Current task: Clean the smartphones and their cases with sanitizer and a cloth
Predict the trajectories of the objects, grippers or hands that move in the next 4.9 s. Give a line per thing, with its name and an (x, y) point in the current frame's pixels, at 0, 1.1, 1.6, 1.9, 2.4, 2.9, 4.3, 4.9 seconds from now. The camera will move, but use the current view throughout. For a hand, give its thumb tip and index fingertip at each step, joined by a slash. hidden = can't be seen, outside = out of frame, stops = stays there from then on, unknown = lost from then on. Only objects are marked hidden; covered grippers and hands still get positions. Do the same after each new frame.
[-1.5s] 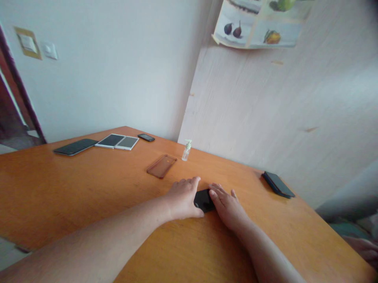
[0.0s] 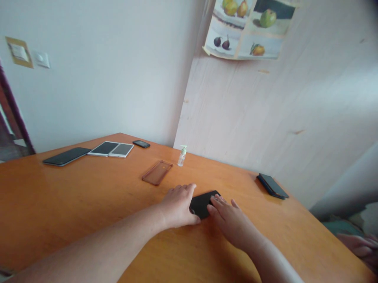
left hand: (199, 222)/(197, 189) (198, 220)/(196, 193) (194, 217)/(196, 194) (193, 217)/(196, 194) (195, 216)/(196, 194) (195, 217)/(196, 196) (194, 216)/(196, 189) (194, 214)/(195, 183)
right hand: (210, 208)/(208, 202) (209, 217)/(206, 212) (203, 222)/(198, 211) (212, 211)/(210, 209) (213, 206)/(210, 202) (212, 202)/(209, 200) (209, 199)/(206, 194) (200, 207)/(193, 197)

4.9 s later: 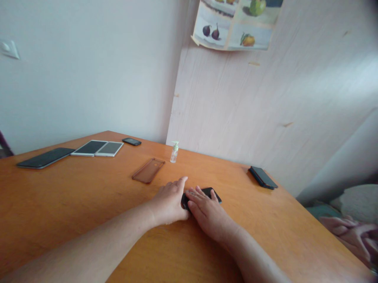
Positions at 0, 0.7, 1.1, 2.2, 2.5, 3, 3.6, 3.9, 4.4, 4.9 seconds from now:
black smartphone: (201, 197) (200, 200) (204, 198) (203, 200) (200, 200) (203, 198) (206, 197) (210, 188) stops
translucent brown phone case: (148, 171) (148, 171) (148, 171) (148, 171) (148, 171) (148, 171) (148, 171) (148, 171) (149, 168) (167, 177)
small white wipe: hidden hidden hidden hidden hidden (206, 225) (211, 235) (217, 222) (214, 215) (218, 213)
left hand: (186, 210)/(187, 179) (187, 211)/(188, 182) (187, 209)/(188, 183) (190, 215)/(188, 199) (189, 217)/(187, 201) (196, 218)/(190, 197) (188, 211)/(193, 197) (188, 200)/(189, 193) (160, 180)/(159, 175) (163, 192)/(168, 189)
right hand: (192, 202)/(186, 193) (198, 200)/(194, 192) (190, 214)/(185, 201) (202, 215)/(195, 205) (205, 212)/(199, 207) (204, 203)/(199, 203) (200, 214)/(201, 202) (211, 202)/(211, 193) (210, 197)/(210, 190) (214, 196)/(213, 191)

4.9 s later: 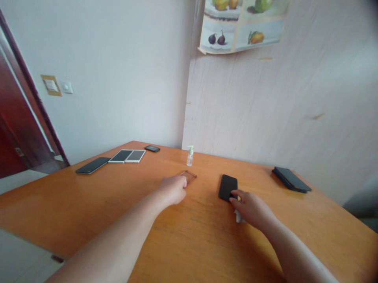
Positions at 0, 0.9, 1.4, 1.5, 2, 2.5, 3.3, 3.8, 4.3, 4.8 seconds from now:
black smartphone: (228, 188) (229, 178) stops
translucent brown phone case: (184, 179) (201, 197) (233, 220) (237, 223) (232, 220) (232, 222) (229, 221) (232, 224) (230, 231) (231, 232)
small white wipe: (239, 216) (234, 211) (246, 195) (249, 196) (268, 233) (268, 233) (264, 230) (266, 231) (254, 232) (253, 232)
left hand: (182, 193)/(186, 191) (192, 212)/(193, 196) (217, 231)/(223, 208) (224, 237)/(226, 207) (217, 231)/(216, 207) (217, 230)/(219, 206) (216, 226)/(219, 203) (214, 229)/(220, 202) (216, 243)/(221, 211) (224, 250)/(221, 220)
right hand: (233, 199)/(232, 193) (233, 203)/(229, 205) (248, 187)/(245, 186) (249, 191)/(246, 190) (276, 241)/(271, 228) (280, 240)/(272, 229) (269, 231)/(266, 229) (274, 237)/(268, 232) (263, 233)/(260, 233) (256, 236)/(252, 232)

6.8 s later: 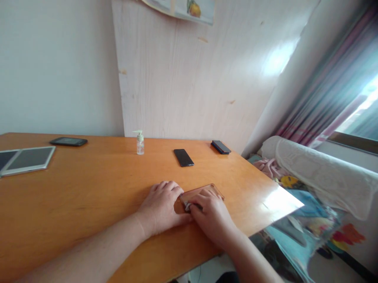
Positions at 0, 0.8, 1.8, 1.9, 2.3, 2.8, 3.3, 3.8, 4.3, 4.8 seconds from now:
small white wipe: (188, 207) (212, 199) (198, 198) (185, 199) (193, 196) (213, 194) (196, 193) (183, 197) (196, 196) (204, 195)
right hand: (195, 204)/(191, 207) (214, 199)/(212, 201) (203, 198)/(199, 198) (192, 203)/(185, 203) (198, 199)/(192, 198) (217, 195)/(217, 200) (202, 195)/(200, 198) (188, 198)/(186, 201) (201, 196)/(201, 202) (207, 196)/(208, 201)

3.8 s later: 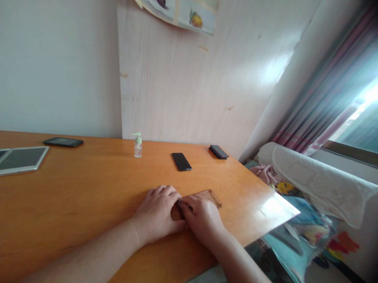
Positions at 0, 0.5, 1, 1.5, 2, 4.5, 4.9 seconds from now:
small white wipe: (180, 203) (194, 202) (201, 201) (206, 201) (211, 202) (204, 191) (184, 203)
left hand: (186, 222)/(181, 204) (188, 226)/(182, 203) (188, 226)/(182, 202) (189, 226)/(182, 202) (189, 226)/(182, 202) (195, 228)/(182, 203) (192, 224)/(181, 204)
right hand: (185, 204)/(183, 207) (198, 202)/(198, 208) (205, 201)/(205, 207) (209, 201)/(206, 204) (215, 202)/(215, 207) (206, 193)/(206, 191) (190, 210)/(183, 204)

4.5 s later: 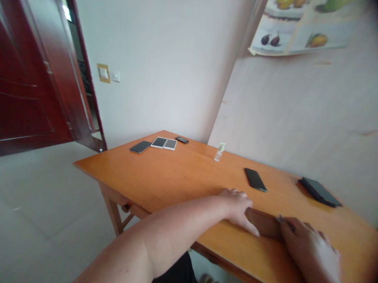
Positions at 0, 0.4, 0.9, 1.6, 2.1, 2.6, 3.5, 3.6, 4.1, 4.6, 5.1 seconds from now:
translucent brown phone case: (266, 225) (269, 220) (266, 219) (268, 221) (268, 221) (254, 201) (255, 204) (253, 202) (252, 202) (253, 202) (248, 202)
small white wipe: (280, 220) (255, 212) (259, 216) (289, 229) (286, 226) (248, 207) (264, 201) (251, 206) (253, 209) (250, 206) (248, 201)
left hand: (264, 239)/(251, 212) (260, 235)/(250, 212) (260, 233)/(250, 211) (258, 234)/(252, 210) (257, 234)/(251, 210) (251, 218)/(240, 200) stops
right hand: (284, 224)/(283, 223) (261, 221)/(252, 213) (267, 228)/(258, 217) (285, 238)/(285, 230) (283, 234)/(280, 227) (255, 213)/(256, 220) (267, 201)/(268, 206) (257, 207)/(257, 210) (260, 209)/(262, 214) (256, 208)/(255, 211) (254, 202)/(248, 201)

